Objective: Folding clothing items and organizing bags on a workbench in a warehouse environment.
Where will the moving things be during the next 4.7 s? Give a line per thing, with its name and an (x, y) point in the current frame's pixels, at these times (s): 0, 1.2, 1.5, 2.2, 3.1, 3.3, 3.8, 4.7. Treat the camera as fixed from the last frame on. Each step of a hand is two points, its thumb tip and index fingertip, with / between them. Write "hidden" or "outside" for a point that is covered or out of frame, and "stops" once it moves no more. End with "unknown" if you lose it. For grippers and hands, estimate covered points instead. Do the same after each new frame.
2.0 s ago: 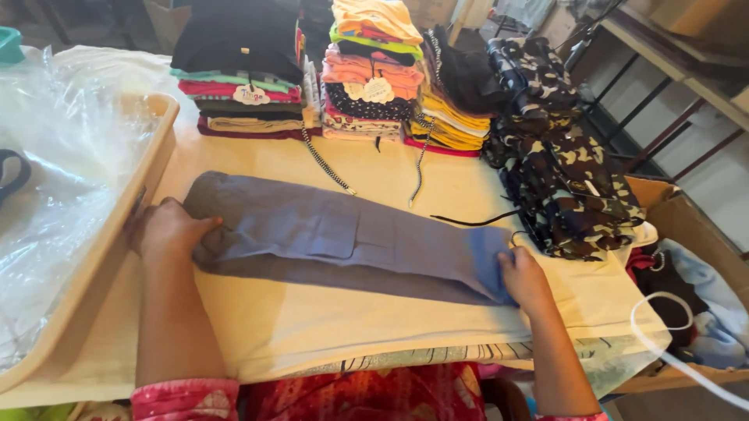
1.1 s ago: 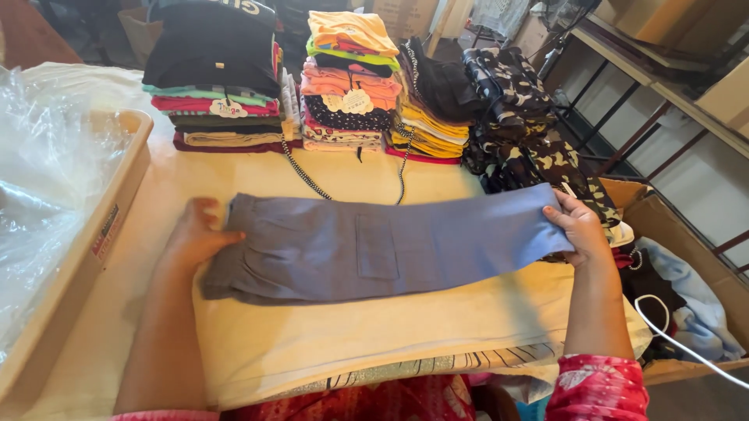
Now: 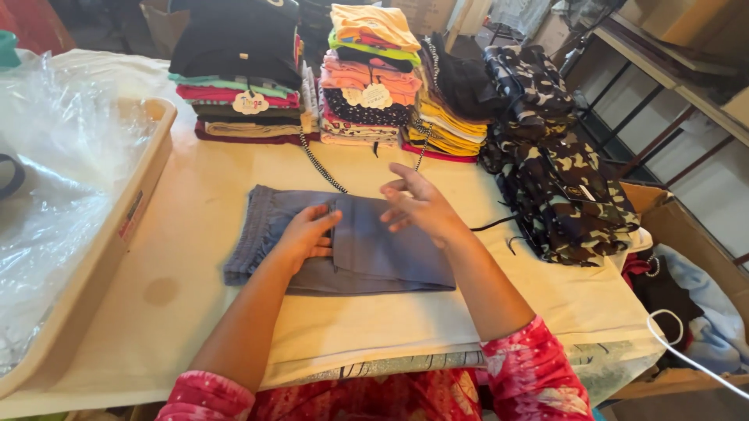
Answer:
grey-blue cargo pants: (345, 243) (344, 244) (374, 234) (384, 227) (342, 241) (344, 243) (349, 240) (355, 231)
left hand: (336, 213)/(329, 208) (359, 258)/(344, 217) (369, 265)/(356, 226) (377, 241)/(371, 237) (311, 231)/(287, 191) (312, 231)/(282, 196) (318, 236)/(291, 240) (330, 228)/(310, 204)
right hand: (389, 191)/(392, 168) (419, 231)/(427, 231) (451, 211)/(447, 202) (420, 182)/(413, 162) (393, 210)/(392, 219) (382, 208)/(381, 214) (388, 207)/(393, 190) (387, 208)/(399, 202)

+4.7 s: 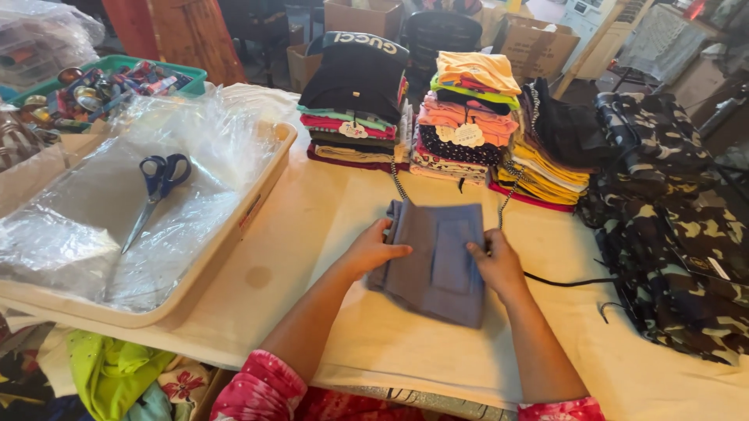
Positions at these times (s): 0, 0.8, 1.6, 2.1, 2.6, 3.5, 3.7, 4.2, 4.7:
grey-blue cargo pants: (433, 261) (446, 242) (554, 226) (743, 118) (553, 105) (567, 108) (562, 120) (560, 104) (571, 112)
left hand: (410, 253)/(395, 226) (415, 246)/(395, 226) (408, 230)/(407, 231) (425, 260)/(426, 261) (427, 277)/(424, 273) (430, 278)/(428, 271) (430, 275)/(428, 268) (434, 273)/(433, 264) (435, 276)/(434, 266)
right hand: (469, 244)/(482, 241) (414, 297)/(429, 237) (606, 235)/(577, 209) (696, 140)/(702, 127) (542, 137)/(551, 101) (595, 102)/(617, 104) (583, 111)/(610, 106) (532, 112)/(551, 87) (511, 116)/(539, 82)

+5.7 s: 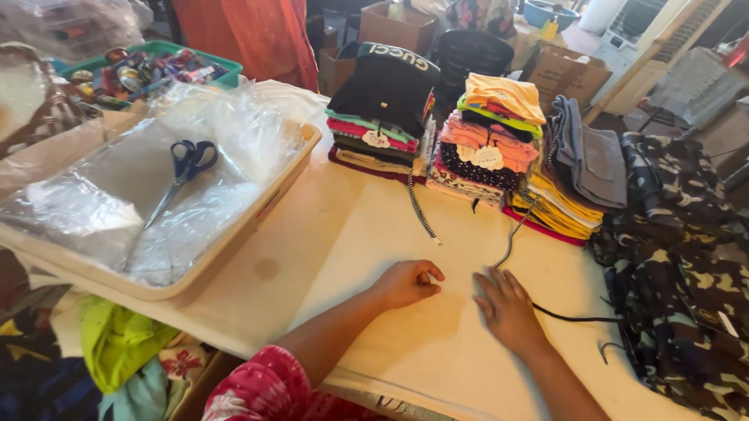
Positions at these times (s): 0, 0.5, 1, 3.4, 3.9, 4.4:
left hand: (437, 291)/(438, 281) (438, 292)/(439, 284) (437, 297)/(439, 289) (430, 309)/(432, 300) (434, 312)/(437, 300) (435, 264)/(441, 272)

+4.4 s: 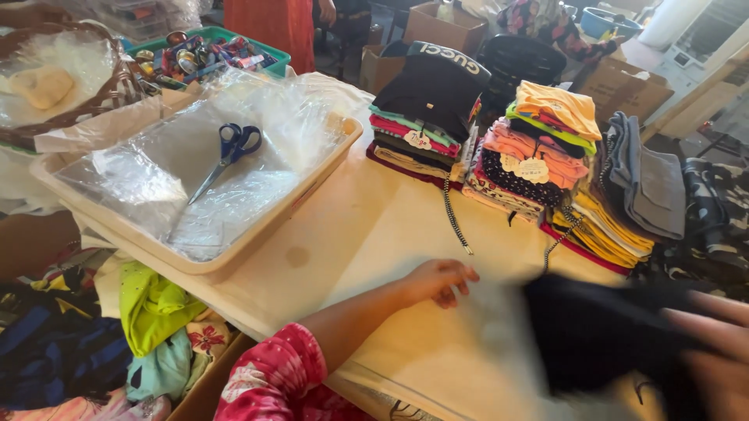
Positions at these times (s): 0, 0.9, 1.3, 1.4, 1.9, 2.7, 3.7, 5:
black pants with striped drawstring: (609, 333) (516, 359) (507, 339) (510, 315) (504, 311) (480, 288) (505, 299) (482, 299)
left hand: (468, 274)/(472, 283) (431, 308)/(460, 283) (430, 266)/(430, 255) (430, 253)/(425, 240) (407, 247)/(410, 221) (370, 177)/(371, 168) (392, 207)/(375, 183) (371, 246)/(375, 207)
right hand: (681, 348)/(678, 310) (543, 338)/(548, 325) (552, 346)/(559, 325) (557, 324)/(572, 311) (595, 339)/(626, 333) (622, 320)/(643, 309) (656, 329)/(672, 322) (650, 359)/(672, 356)

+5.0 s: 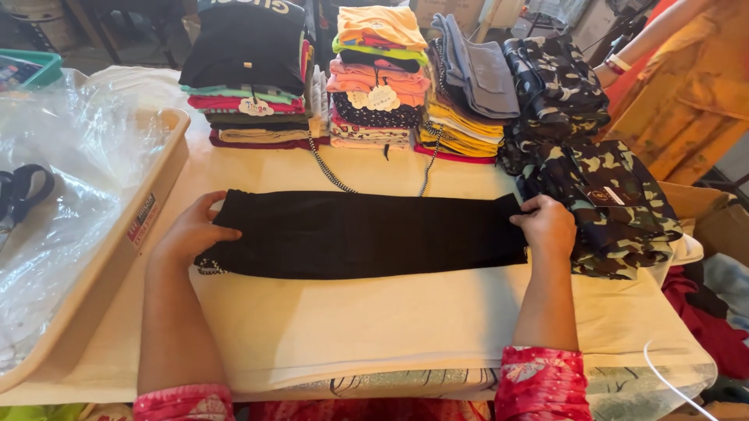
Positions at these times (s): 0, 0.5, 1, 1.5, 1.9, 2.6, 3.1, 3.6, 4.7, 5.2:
black pants with striped drawstring: (369, 235) (364, 235) (384, 231) (361, 233) (346, 234) (349, 234) (389, 233) (397, 233) (356, 237) (356, 239)
left hand: (237, 236)/(226, 193) (242, 231)/(223, 190) (299, 219)/(295, 189) (352, 221)/(351, 204) (358, 229)/(345, 209) (355, 253)/(364, 247) (315, 214)/(325, 210) (324, 214)/(326, 205) (325, 240)/(299, 238) (326, 236)/(303, 219)
right hand: (513, 220)/(526, 210) (496, 230)/(516, 234) (526, 203)/(539, 194) (462, 188)/(466, 155) (455, 204)/(455, 191) (428, 229)/(443, 228) (470, 206)/(464, 192) (465, 202)/(460, 177) (405, 223)/(400, 228) (406, 219)/(408, 192)

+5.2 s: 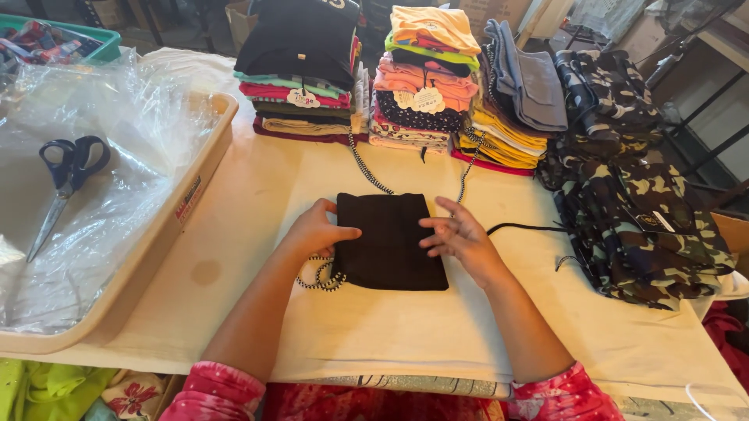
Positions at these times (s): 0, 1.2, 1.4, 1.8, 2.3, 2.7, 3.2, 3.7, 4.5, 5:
black pants with striped drawstring: (386, 241) (401, 228) (405, 225) (466, 199) (568, 189) (704, 83) (509, 71) (520, 65) (513, 60) (514, 57)
left hand: (358, 235)/(335, 216) (367, 226)/(330, 194) (367, 216)/(335, 193) (358, 207)/(346, 192) (371, 232)/(368, 224) (375, 262)/(375, 244) (376, 280)/(376, 265) (376, 274)/(376, 261) (375, 276)/(378, 255) (377, 269)/(381, 249)
right hand: (440, 226)/(443, 199) (371, 275)/(384, 209) (399, 252)/(391, 210) (510, 195)/(482, 188) (622, 196)/(596, 159) (609, 102)/(630, 91) (494, 95)/(501, 56) (514, 86)/(517, 54) (468, 64)/(493, 33) (499, 102)/(536, 62)

